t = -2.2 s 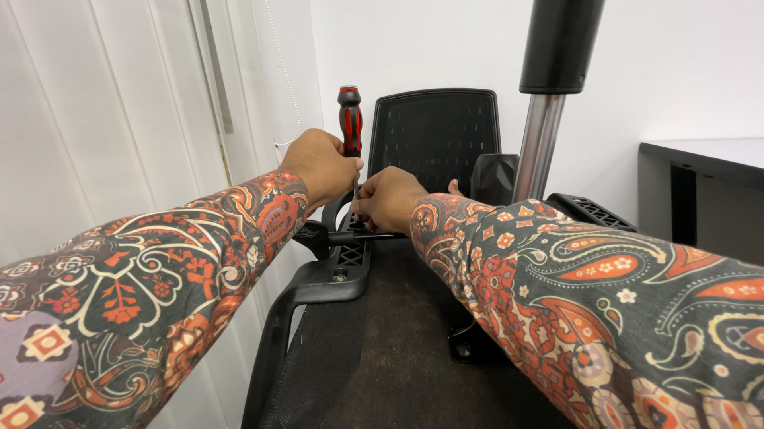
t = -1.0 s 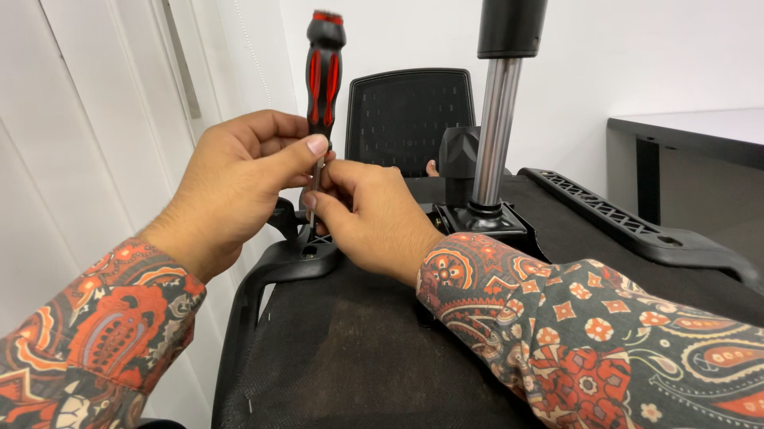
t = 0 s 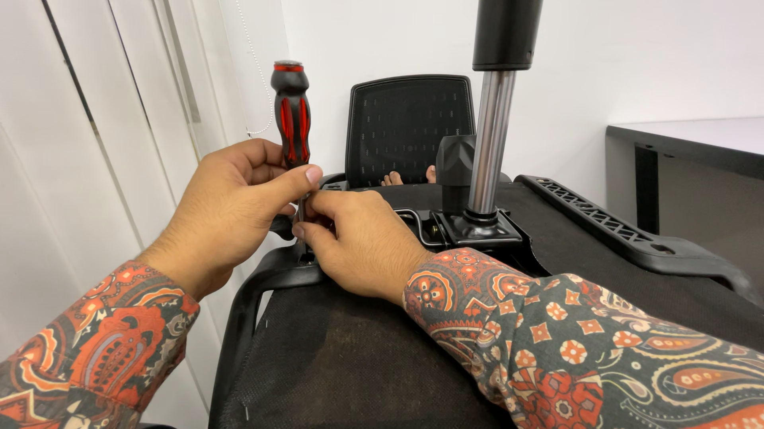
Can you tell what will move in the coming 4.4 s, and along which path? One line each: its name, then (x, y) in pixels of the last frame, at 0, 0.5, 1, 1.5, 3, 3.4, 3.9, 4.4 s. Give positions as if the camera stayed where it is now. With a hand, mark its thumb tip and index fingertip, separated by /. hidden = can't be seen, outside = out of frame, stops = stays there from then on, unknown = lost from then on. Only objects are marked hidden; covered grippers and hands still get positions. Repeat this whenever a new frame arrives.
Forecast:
red and black screwdriver: (296, 155) (291, 155) (293, 153) (291, 151) (248, 113) (258, 115) (263, 156) (282, 159)
left hand: (316, 172)/(310, 177) (314, 170)/(306, 173) (312, 167)/(306, 173) (304, 169)/(307, 178) (306, 225)/(306, 230) (307, 227)/(302, 233) (308, 222)/(316, 225) (318, 229)/(301, 245)
right hand: (299, 228)/(308, 232) (301, 227)/(309, 232) (297, 229)/(308, 233) (300, 229)/(313, 233) (245, 55)/(224, 96) (270, 57)/(243, 105) (247, 59)/(235, 114) (260, 49)/(263, 112)

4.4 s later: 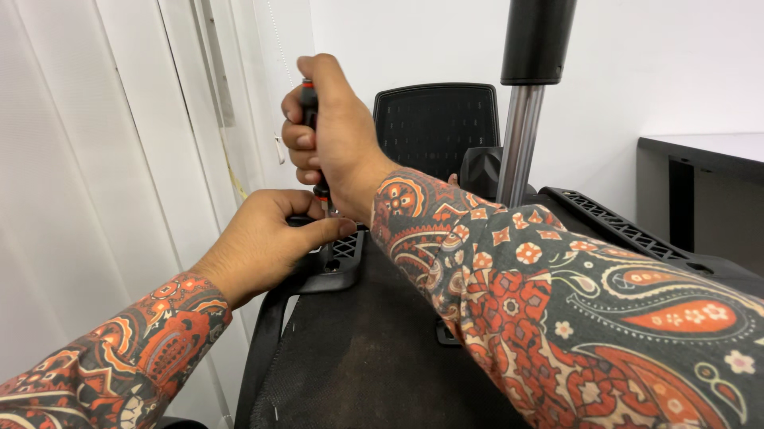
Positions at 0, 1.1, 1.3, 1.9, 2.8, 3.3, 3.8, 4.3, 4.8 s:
red and black screwdriver: (318, 161) (502, 136) (536, 147) (622, 151) (563, 162) (523, 177) (479, 184) (453, 179) (635, 138)
small brass screw: hidden (533, 266) (533, 266) (503, 257) (461, 246) (438, 268) (429, 266) (430, 261) (424, 256)
left hand: (348, 229)/(330, 244) (494, 212)/(490, 212) (501, 243)/(499, 236) (523, 260)/(516, 255) (455, 255)/(454, 262) (441, 282)/(448, 277) (437, 279)/(437, 271) (435, 275)/(436, 267) (432, 269)/(439, 270)
right hand: (304, 58)/(303, 117) (497, 32)/(473, 93) (520, 36)/(503, 106) (683, 39)/(633, 100) (634, 39)/(584, 104) (584, 68)/(532, 136) (521, 63)/(480, 134) (456, 52)/(436, 137) (687, 15)/(641, 78)

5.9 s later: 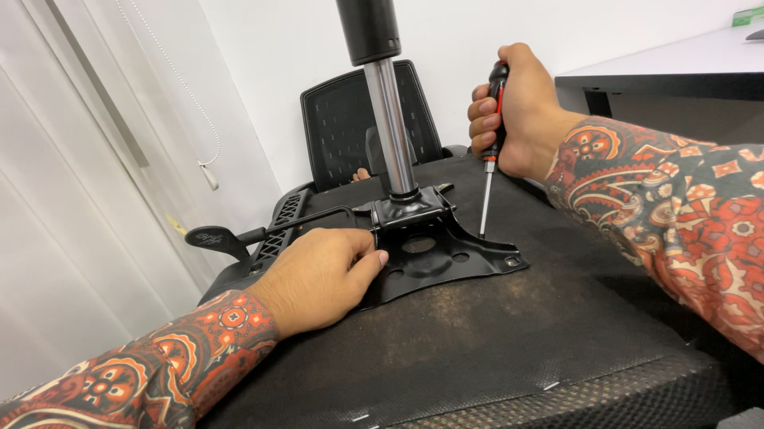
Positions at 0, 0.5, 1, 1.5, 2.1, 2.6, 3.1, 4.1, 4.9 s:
red and black screwdriver: (495, 133) (484, 122) (427, 148) (420, 161) (416, 162) (418, 164) (405, 167) (345, 162) (334, 177)
small brass screw: hidden hidden (349, 256) (345, 290) (346, 295) stops
left hand: (385, 255)/(360, 275) (354, 242)/(359, 263) (358, 265)/(366, 243) (360, 305)/(355, 297) (359, 309)/(356, 300) (354, 313)/(351, 307) (356, 312)/(356, 307) (355, 306)/(358, 301) (354, 313)/(348, 309)
right hand: (501, 55)/(492, 91) (480, 30)/(474, 71) (441, 39)/(423, 101) (430, 54)/(410, 119) (427, 56)/(407, 121) (431, 58)/(411, 125) (411, 62)/(394, 135) (336, 142)/(329, 176) (315, 159)/(315, 191)

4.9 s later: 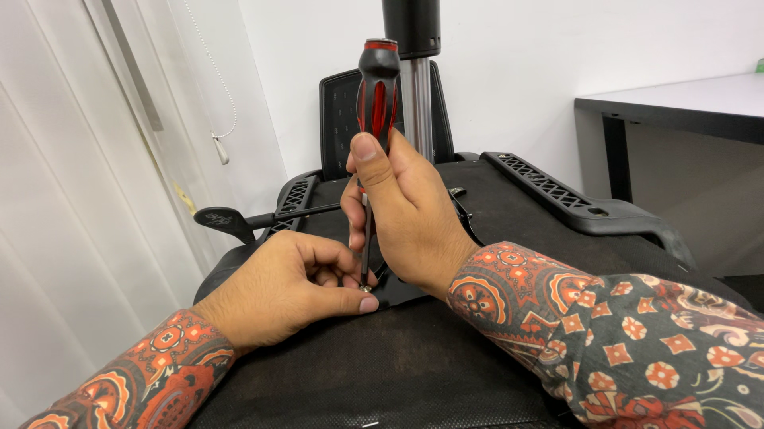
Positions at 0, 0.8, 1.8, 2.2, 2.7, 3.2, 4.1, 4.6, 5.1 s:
red and black screwdriver: (374, 161) (343, 170) (341, 179) (350, 175) (338, 176) (336, 170) (347, 172) (341, 175) (370, 173)
left hand: (372, 305)/(365, 299) (373, 309)/(357, 304) (368, 281)/(367, 293) (375, 286)/(367, 293) (376, 296)/(366, 297) (369, 287)/(364, 289) stops
right hand: (361, 139)/(349, 173) (322, 171)/(319, 189) (318, 195)/(332, 202) (329, 179)/(337, 202) (316, 195)/(341, 197) (316, 188)/(319, 187) (318, 188)/(345, 200) (312, 192)/(344, 203) (337, 173)/(326, 161)

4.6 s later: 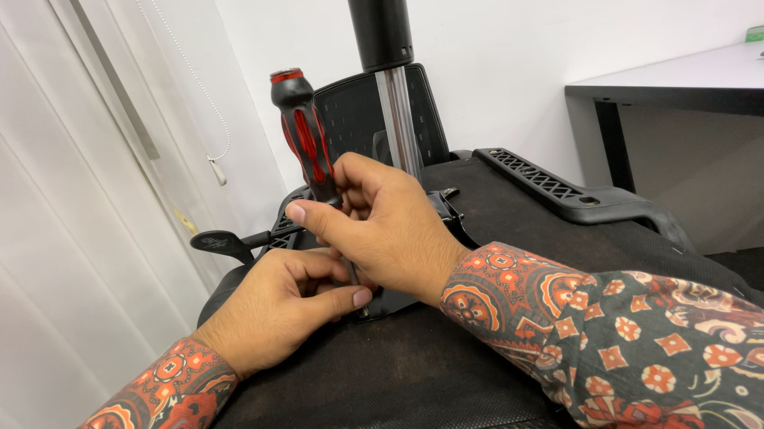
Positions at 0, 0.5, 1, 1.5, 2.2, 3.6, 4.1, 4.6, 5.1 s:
red and black screwdriver: (323, 191) (351, 187) (345, 189) (332, 192) (324, 194) (317, 189) (329, 185) (325, 183) (339, 186)
left hand: (364, 296)/(363, 304) (364, 299)/(367, 306) (362, 297)/(366, 295) (360, 298)/(363, 295) (370, 295)/(367, 299) (359, 286)/(367, 296) (355, 281)/(366, 285) (356, 279)/(368, 284) (358, 280)/(373, 284)
right hand: (296, 211)/(330, 218) (317, 191)/(308, 179) (304, 195)/(318, 198) (297, 208)/(320, 211) (299, 217)/(326, 210) (308, 204)/(310, 206) (307, 199)/(314, 206) (309, 199)/(320, 208) (312, 206)/(319, 215)

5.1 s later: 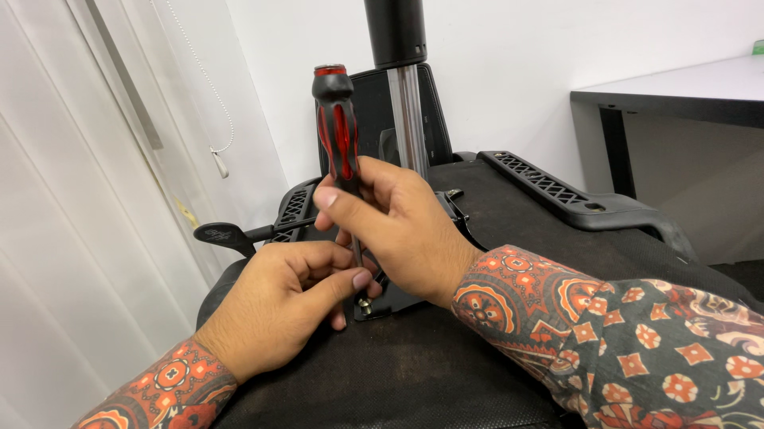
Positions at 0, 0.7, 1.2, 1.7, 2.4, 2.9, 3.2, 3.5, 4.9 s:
red and black screwdriver: (346, 181) (336, 188) (319, 186) (316, 190) (315, 191) (323, 182) (321, 185) (318, 188) (320, 192)
left hand: (362, 276)/(376, 280) (309, 157)/(319, 157) (352, 169)/(364, 187) (345, 171)/(362, 195) (349, 171)/(369, 198) (350, 171)/(369, 185) (350, 176)/(367, 194) (351, 177)/(363, 205) (350, 186)/(372, 207)
right hand: (320, 200)/(326, 209) (309, 217)/(314, 211) (346, 255)/(349, 272) (338, 269)/(351, 273) (343, 271)/(346, 272) (339, 261)/(347, 263) (341, 261)/(348, 263) (344, 255)/(343, 261) (345, 254)/(341, 261)

